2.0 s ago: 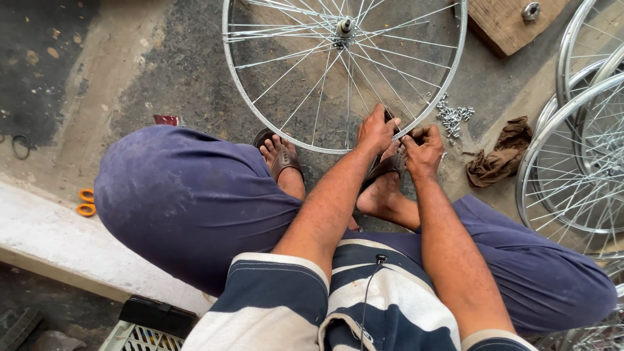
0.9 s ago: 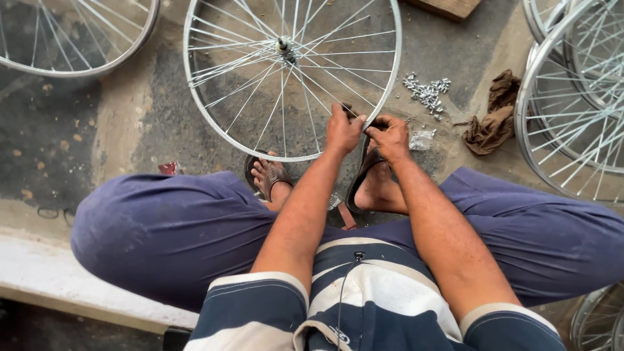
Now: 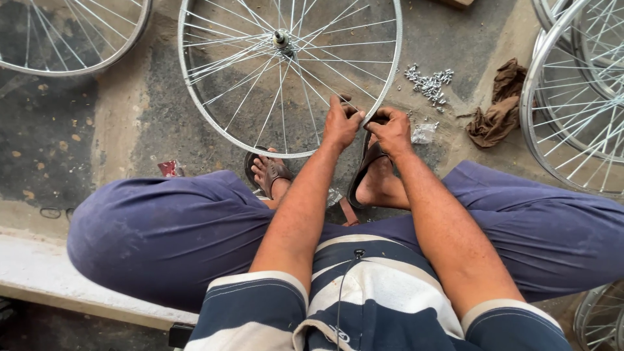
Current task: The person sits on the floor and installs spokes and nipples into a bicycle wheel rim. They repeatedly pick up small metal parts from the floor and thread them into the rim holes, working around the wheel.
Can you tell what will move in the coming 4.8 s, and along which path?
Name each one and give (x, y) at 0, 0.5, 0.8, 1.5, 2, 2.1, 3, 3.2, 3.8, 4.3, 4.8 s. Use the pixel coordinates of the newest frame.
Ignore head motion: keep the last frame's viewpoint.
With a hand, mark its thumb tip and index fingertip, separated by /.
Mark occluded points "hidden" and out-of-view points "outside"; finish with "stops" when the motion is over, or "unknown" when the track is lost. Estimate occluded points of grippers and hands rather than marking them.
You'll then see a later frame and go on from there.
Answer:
partly laced silver bicycle wheel: (288, 47) (284, 45) (288, 40) (290, 35) (290, 33) (290, 33) (288, 37) stops
left hand: (365, 112)/(349, 99) (362, 109)/(342, 98) (367, 107)/(346, 94) (370, 104)/(351, 91) (369, 102)/(348, 93) (369, 103)/(348, 95) (366, 106)/(350, 94) (365, 107)/(347, 98) (363, 109)/(348, 96) (365, 107)/(345, 99) (346, 100)/(340, 95)
right hand: (368, 125)/(370, 118) (427, 110)/(430, 102) (422, 120)/(421, 113) (418, 116)/(422, 108) (418, 115)/(420, 110) (417, 115)/(421, 108) (420, 102)/(421, 98) (424, 98)/(425, 92) (429, 90)/(431, 85) (452, 100)/(455, 94) (447, 94)/(450, 99)

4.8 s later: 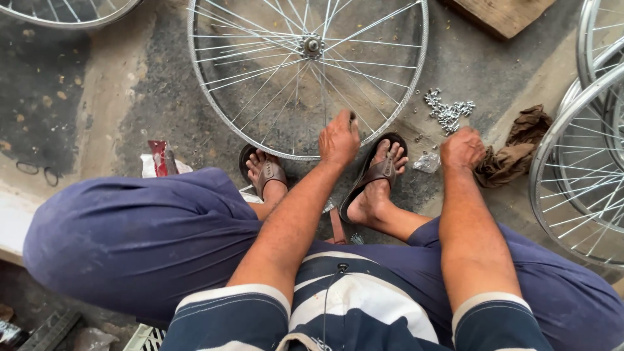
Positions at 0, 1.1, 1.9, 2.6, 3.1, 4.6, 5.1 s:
partly laced silver bicycle wheel: (310, 47) (315, 52) (317, 45) (321, 56) (320, 58) (319, 54) (323, 45)
left hand: (357, 122)/(351, 115) (337, 137)/(324, 124) (368, 138)/(358, 125) (382, 132)/(373, 129) (379, 133)/(370, 131) (380, 128)/(373, 130) (390, 131)/(374, 119)
right hand: (457, 134)/(459, 139) (419, 134)/(418, 127) (389, 158)/(389, 150) (383, 156)/(396, 156) (384, 157)/(395, 156) (388, 150)/(401, 154) (392, 143)/(396, 138)

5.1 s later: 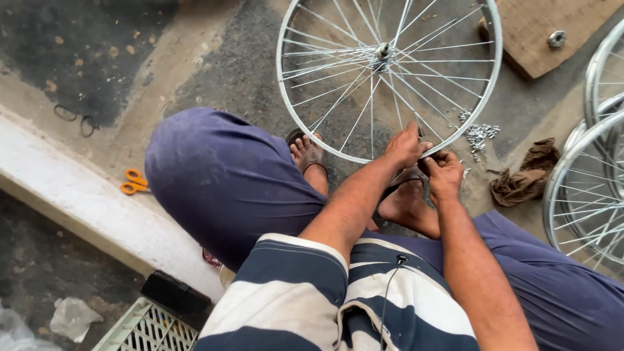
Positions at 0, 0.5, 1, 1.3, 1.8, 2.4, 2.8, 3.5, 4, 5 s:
partly laced silver bicycle wheel: (384, 59) (384, 61) (387, 72) (385, 77) (385, 75) (386, 71) (384, 71) (384, 66) (385, 71) (385, 71)
left hand: (429, 145)/(414, 133) (428, 148)/(415, 133) (429, 156)/(416, 138) (426, 158)/(413, 140) (423, 159)/(412, 139) (424, 156)/(414, 137) (424, 154)/(411, 137) (425, 150)/(409, 131) (403, 109)/(394, 105) (371, 110)/(369, 106)
right hand: (427, 157)/(432, 153) (424, 160)/(429, 157) (424, 167)/(428, 164) (422, 168)/(425, 163) (420, 170)/(427, 167) (422, 168)/(425, 165) (421, 168)/(425, 163) (433, 151)/(435, 147) (442, 149)/(447, 143) (434, 144)/(447, 141)

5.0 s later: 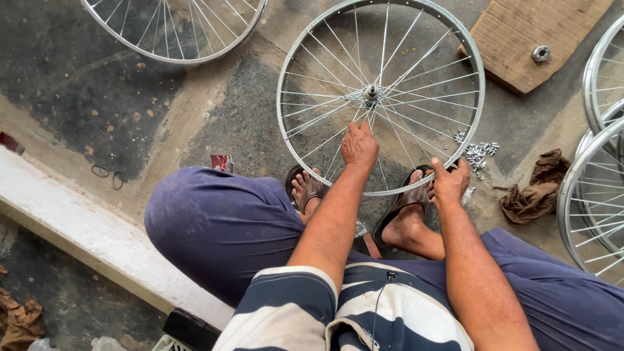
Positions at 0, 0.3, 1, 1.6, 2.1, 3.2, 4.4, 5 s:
partly laced silver bicycle wheel: (375, 97) (376, 95) (376, 95) (378, 94) (355, 105) (340, 132) (323, 108) (349, 105)
left hand: (367, 134)/(366, 131) (355, 128)/(355, 122) (355, 135)/(354, 108) (348, 119)/(348, 116) (347, 126)/(340, 127) (387, 180)/(367, 171) (374, 183)/(369, 169) (400, 187)/(392, 182)
right hand: (434, 159)/(448, 154) (433, 159)/(447, 157) (434, 159)/(448, 155) (426, 164)/(444, 158) (417, 163)/(436, 149) (422, 179)/(433, 166) (533, 291)/(552, 282) (489, 228)/(501, 216)

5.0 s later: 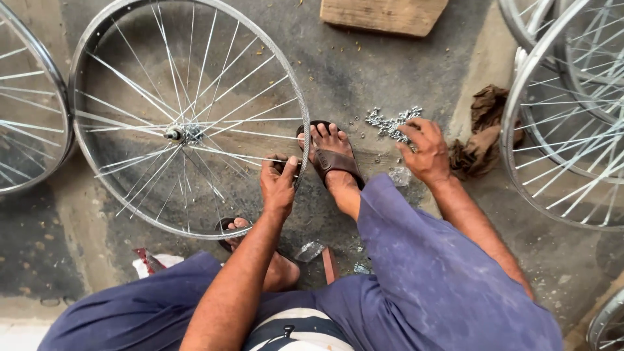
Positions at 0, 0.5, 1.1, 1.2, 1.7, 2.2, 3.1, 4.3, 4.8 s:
partly laced silver bicycle wheel: (189, 127) (190, 134) (207, 124) (209, 124) (208, 121) (204, 125) (201, 134) (203, 139) (218, 138)
left hand: (292, 159)/(286, 158) (291, 162)/(283, 162) (297, 162)/(290, 162) (298, 161)/(292, 161) (296, 160)/(289, 161) (299, 162)/(291, 163) (304, 164)/(296, 163) (298, 167)/(293, 167) (308, 152)/(303, 157)
right hand: (400, 145)/(401, 128) (363, 129)/(358, 123) (397, 152)/(400, 145) (396, 159)/(399, 152) (383, 161)/(387, 160) (427, 125)/(426, 121) (414, 126)/(418, 128) (378, 128)/(380, 126) (373, 109)/(374, 110)

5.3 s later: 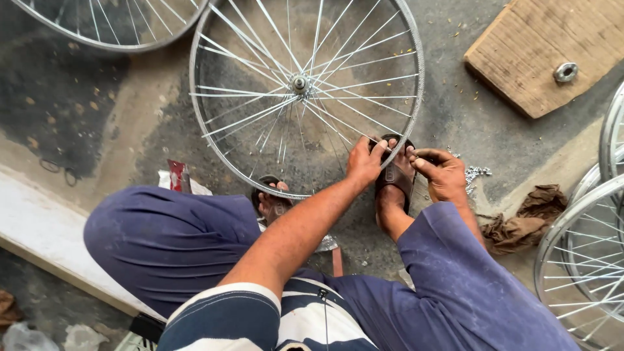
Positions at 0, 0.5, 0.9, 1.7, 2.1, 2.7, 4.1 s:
partly laced silver bicycle wheel: (304, 85) (306, 83) (305, 85) (308, 86) (317, 84) stops
left hand: (383, 142)/(376, 142) (385, 142)/(380, 141) (384, 142)/(380, 141) (399, 151)/(385, 151) (393, 148)/(382, 149) (394, 153)/(393, 148) (393, 153)/(388, 148)
right hand: (418, 160)/(418, 151) (400, 156)/(411, 150) (398, 156)/(410, 152) (400, 165)/(408, 155) (402, 166)/(409, 154) (450, 168)/(458, 160) (463, 168)/(465, 160)

